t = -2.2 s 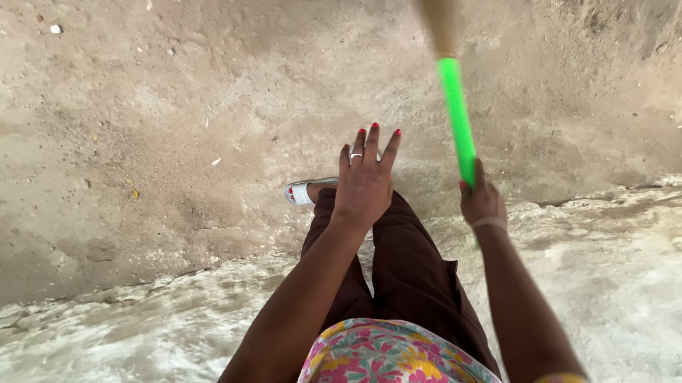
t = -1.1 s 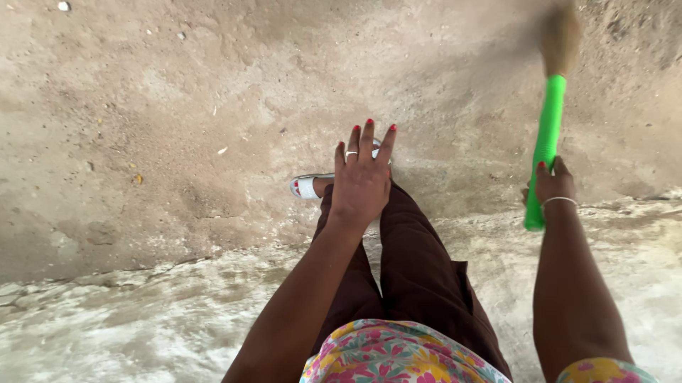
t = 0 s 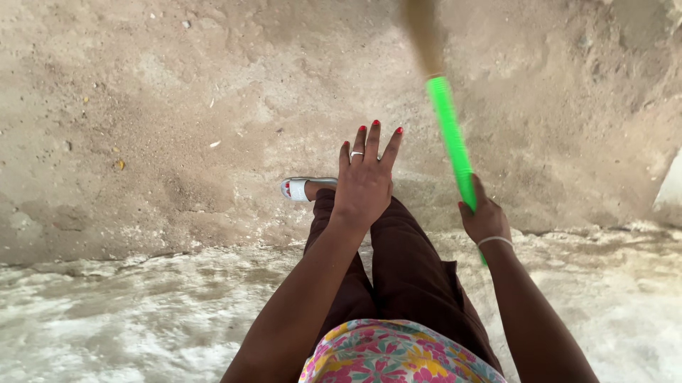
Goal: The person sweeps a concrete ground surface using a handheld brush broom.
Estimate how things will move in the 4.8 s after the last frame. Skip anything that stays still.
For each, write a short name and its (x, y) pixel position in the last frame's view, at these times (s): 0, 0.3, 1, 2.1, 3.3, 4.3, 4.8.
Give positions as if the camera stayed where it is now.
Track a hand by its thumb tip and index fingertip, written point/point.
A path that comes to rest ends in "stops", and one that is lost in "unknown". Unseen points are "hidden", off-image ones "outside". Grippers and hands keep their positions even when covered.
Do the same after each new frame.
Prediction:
grass broom with green handle: (444, 109) (464, 111) (301, 148) (258, 160) (171, 162) (204, 162) (167, 162)
left hand: (385, 175)/(397, 126) (360, 175)/(362, 126) (261, 212)/(224, 183) (185, 250)/(143, 235) (170, 262)/(130, 250) (161, 282)/(116, 273) (135, 317)/(91, 312)
right hand: (461, 204)/(477, 173) (482, 183)/(491, 173) (351, 209)/(346, 175) (292, 220)/(295, 189) (248, 215)/(224, 171) (275, 206)/(251, 162) (236, 172)/(219, 135)

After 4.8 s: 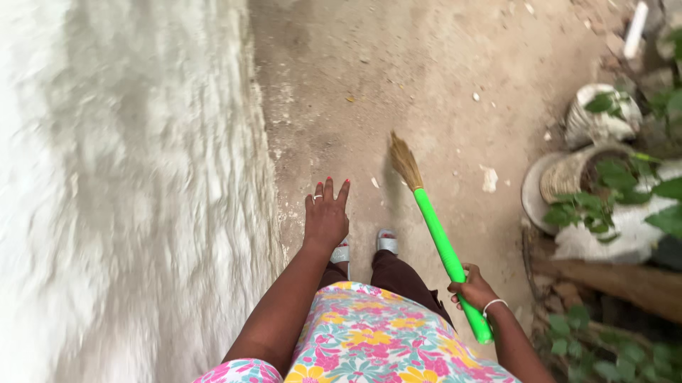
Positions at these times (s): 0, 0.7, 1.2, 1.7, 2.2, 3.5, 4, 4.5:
grass broom with green handle: (434, 221) (414, 232) (421, 225) (449, 154) (451, 197) (432, 160) (357, 189) (373, 123)
left hand: (339, 213)/(345, 179) (347, 236)/(334, 202) (359, 232)/(343, 198) (370, 223)/(356, 188) (355, 224)/(341, 190) (356, 220)/(340, 185) (345, 160)/(332, 123) (318, 141)/(301, 102)
right hand: (448, 288)/(460, 266) (480, 257)/(467, 240) (492, 271)/(483, 250) (481, 228)/(485, 204) (505, 239)/(501, 221) (465, 212)/(469, 197) (414, 209)/(403, 193) (408, 192)/(409, 170)

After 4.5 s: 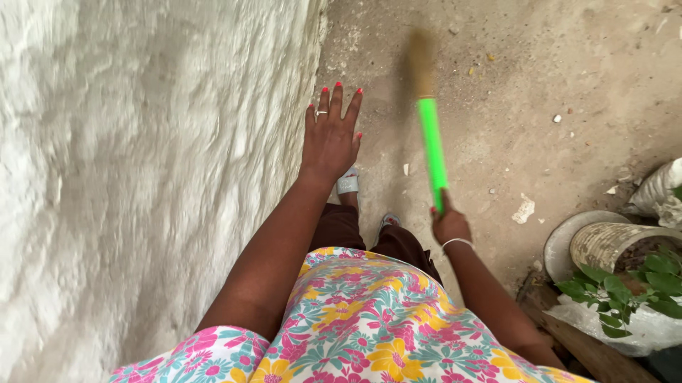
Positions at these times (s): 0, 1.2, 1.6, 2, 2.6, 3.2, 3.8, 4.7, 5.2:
grass broom with green handle: (429, 122) (452, 63) (368, 111) (424, 88) (425, 92) (405, 99) (450, 95) (437, 119) (465, 125)
left hand: (359, 135)/(357, 89) (336, 122)/(333, 75) (338, 125)/(336, 77) (329, 129)/(326, 82) (330, 128)/(329, 81) (331, 121)/(325, 73) (367, 126)/(363, 78) (402, 115)/(403, 65) (411, 112)/(413, 62)
right hand: (432, 209)/(444, 187) (442, 132)/(453, 113) (415, 169)/(410, 149) (416, 161)/(428, 145) (423, 161)/(432, 144) (424, 166)/(428, 147) (456, 169)/(467, 148) (483, 170)/(484, 149) (511, 185)/(511, 163)

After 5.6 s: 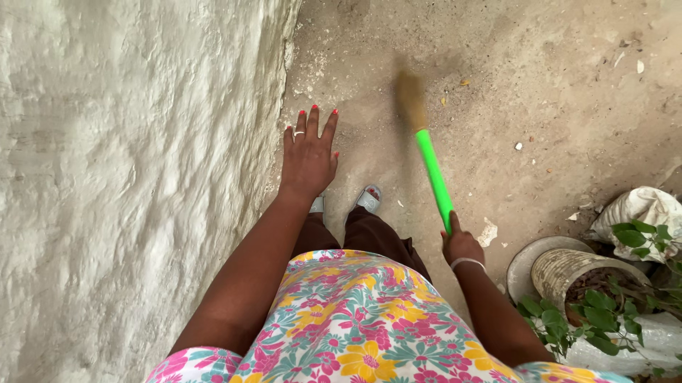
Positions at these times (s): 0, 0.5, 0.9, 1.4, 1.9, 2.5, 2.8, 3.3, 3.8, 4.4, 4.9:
grass broom with green handle: (427, 152) (440, 144) (449, 163) (449, 189) (475, 162) (420, 187) (466, 185) (443, 187) (437, 172) (427, 168) (424, 156)
left hand: (336, 155)/(332, 110) (347, 155)/(348, 111) (346, 158)/(348, 115) (358, 157)/(360, 112) (344, 158)/(347, 115) (352, 160)/(356, 117) (353, 159)/(357, 116) (356, 153)/(363, 109) (357, 153)/(362, 111) (348, 156)/(348, 112) (339, 155)/(341, 111)
right hand: (445, 233)/(454, 213) (451, 225)/(463, 205) (476, 227)/(484, 206) (491, 251)/(495, 231) (485, 255)/(502, 238) (473, 277)/(472, 240) (454, 257)/(473, 235) (466, 283)/(476, 247) (489, 260)/(487, 221) (486, 248)/(479, 210) (462, 226)/(460, 192)

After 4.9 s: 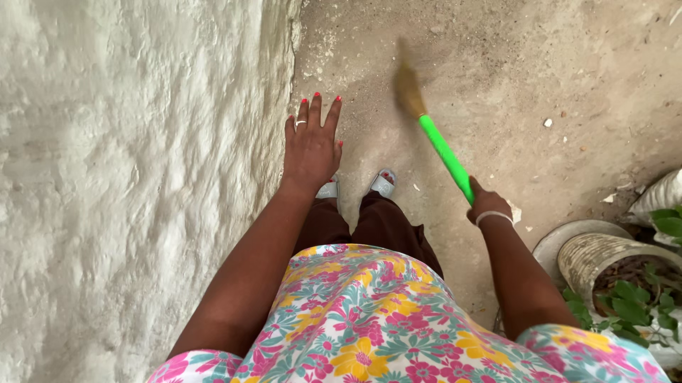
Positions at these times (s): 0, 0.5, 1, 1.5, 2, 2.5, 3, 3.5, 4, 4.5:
grass broom with green handle: (436, 138) (470, 111) (449, 129) (414, 160) (411, 167) (434, 137) (441, 150) (479, 139) (431, 134) (431, 131)
left hand: (337, 145)/(336, 98) (337, 151)/(333, 106) (351, 149)/(351, 104) (335, 151)/(333, 107) (338, 153)/(336, 109) (340, 157)/(338, 113) (329, 158)/(326, 115) (334, 156)/(332, 113) (334, 155)/(334, 111) (330, 157)/(327, 112)
right hand: (476, 212)/(474, 176) (470, 184)/(487, 154) (507, 225)/(504, 185) (472, 237)/(463, 201) (455, 236)/(450, 202) (473, 226)/(474, 185) (482, 251)/(487, 212) (483, 209)/(502, 192) (444, 196)/(458, 177) (450, 195)/(465, 177)

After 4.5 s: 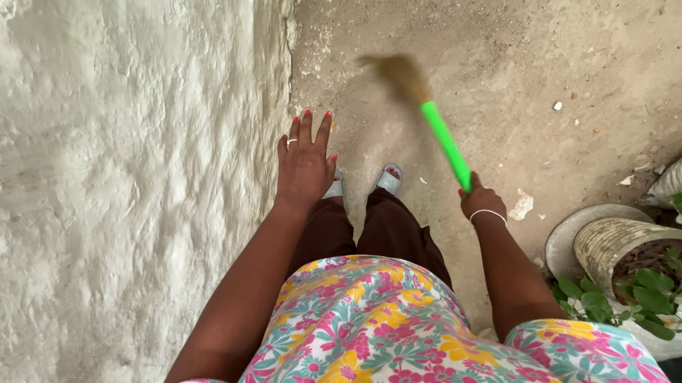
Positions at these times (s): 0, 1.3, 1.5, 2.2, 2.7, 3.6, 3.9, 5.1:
grass broom with green handle: (437, 123) (432, 143) (400, 163) (371, 143) (375, 128) (390, 172) (431, 187) (437, 248)
left hand: (332, 160)/(326, 113) (345, 154)/(341, 109) (345, 156)/(340, 114) (328, 163)/(319, 119) (324, 162)/(315, 118) (305, 148)/(300, 105) (291, 156)/(287, 113) (295, 170)/(299, 130)
right hand: (460, 189)/(475, 169) (468, 239)/(479, 209) (465, 223)/(462, 197) (414, 196)/(415, 170) (412, 184)/(417, 159) (428, 248)/(440, 220) (445, 249)/(459, 228) (413, 243)/(416, 246)

